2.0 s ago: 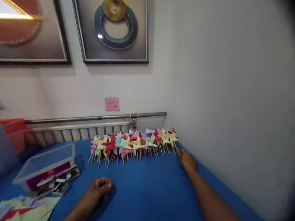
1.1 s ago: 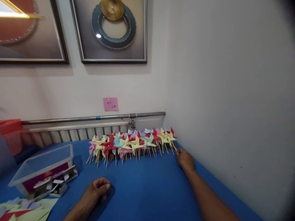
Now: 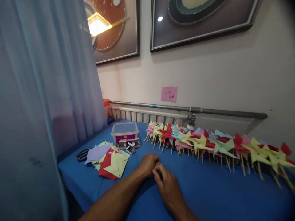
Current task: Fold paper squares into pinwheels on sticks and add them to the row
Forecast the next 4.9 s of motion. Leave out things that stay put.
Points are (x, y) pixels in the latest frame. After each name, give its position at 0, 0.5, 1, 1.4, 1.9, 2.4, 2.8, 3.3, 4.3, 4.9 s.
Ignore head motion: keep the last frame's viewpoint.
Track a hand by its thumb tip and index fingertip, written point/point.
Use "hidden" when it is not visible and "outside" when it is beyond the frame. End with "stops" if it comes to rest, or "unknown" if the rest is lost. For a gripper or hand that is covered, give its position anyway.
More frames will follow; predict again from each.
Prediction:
pale yellow paper square: (117, 164) (117, 164) (119, 164) (133, 153) (160, 161) (166, 162) (167, 162) stops
left hand: (160, 164)/(161, 165) (113, 152)/(110, 151) (112, 153)/(113, 155) (135, 143)/(134, 146) (157, 147)/(152, 151) (165, 156)/(163, 156) (167, 156)/(164, 157) (163, 155)/(163, 155) (166, 156)/(160, 156) (166, 158)/(161, 157)
right hand: (154, 169)/(154, 174) (156, 166)/(156, 173) (157, 166)/(157, 173) (162, 160)/(161, 166) (170, 156)/(162, 155) (170, 156)/(167, 154) (167, 157)/(165, 155) (166, 159)/(166, 159) (170, 157)/(168, 154) (167, 158)/(166, 157)

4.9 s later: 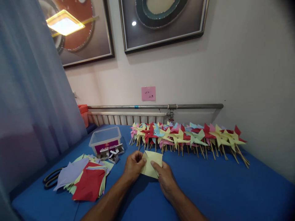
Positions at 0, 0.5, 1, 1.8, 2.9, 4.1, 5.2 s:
pale yellow paper square: (152, 165) (153, 164) (154, 165) (151, 162) (150, 163) (153, 172) (152, 174)
left hand: (149, 159)/(144, 160) (147, 162)/(148, 163) (149, 163)/(152, 165) (147, 159)/(146, 162) (149, 161)/(144, 164) (151, 170)/(147, 169) (150, 172)/(148, 171)

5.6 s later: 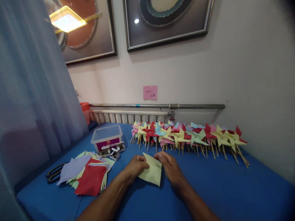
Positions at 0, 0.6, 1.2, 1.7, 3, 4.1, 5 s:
left hand: (150, 167)/(148, 166) (149, 165)/(147, 164) (151, 164)/(148, 165) (153, 164)/(147, 165) (151, 162)/(145, 163) (151, 164)/(148, 164) (152, 156)/(149, 164)
right hand: (156, 154)/(154, 161) (151, 160)/(153, 155) (151, 162)/(154, 155) (151, 162)/(154, 154) (152, 158)/(151, 158) (153, 158)/(156, 152) (154, 158)/(156, 151)

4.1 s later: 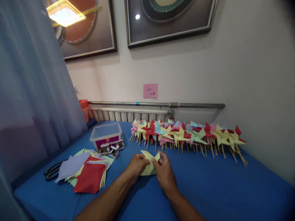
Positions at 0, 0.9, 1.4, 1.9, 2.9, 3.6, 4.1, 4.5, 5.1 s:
pale yellow paper square: (150, 163) (150, 163) (149, 163) (149, 164) (144, 155) (147, 155) (149, 157) (151, 162) (152, 161)
left hand: (150, 162)/(147, 162) (152, 155)/(148, 162) (151, 160)/(146, 162) (152, 161)/(146, 162) (146, 155)/(142, 156) (148, 156)/(144, 159) (149, 157)/(145, 160) (152, 161)/(148, 163) (154, 162)/(150, 164)
right hand: (152, 157)/(156, 150) (154, 156)/(156, 149) (152, 157)/(155, 149) (151, 158)/(154, 149) (147, 163)/(145, 163) (151, 159)/(151, 165) (150, 159)/(152, 166) (150, 158)/(152, 152) (151, 158)/(154, 155)

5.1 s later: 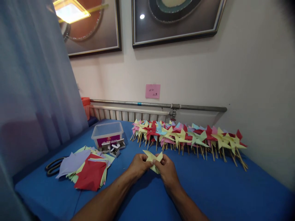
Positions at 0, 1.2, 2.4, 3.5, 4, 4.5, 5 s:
left hand: (155, 162)/(151, 164) (154, 161)/(149, 164) (116, 148)/(117, 150) (115, 145)/(114, 147) (137, 159)/(137, 161) (133, 161)/(137, 163) (140, 158)/(142, 159)

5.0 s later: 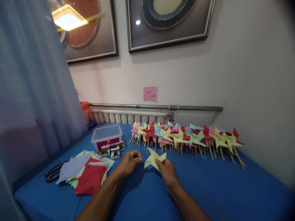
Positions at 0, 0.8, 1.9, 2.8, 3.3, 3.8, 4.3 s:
left hand: (140, 160)/(141, 161) (150, 163)/(149, 165) (152, 162)/(148, 163) (151, 162)/(148, 163) (151, 162)/(148, 163) (151, 162)/(147, 163) (151, 162)/(147, 161)
right hand: (154, 157)/(153, 158) (149, 158)/(149, 158) (149, 159)/(148, 159) stops

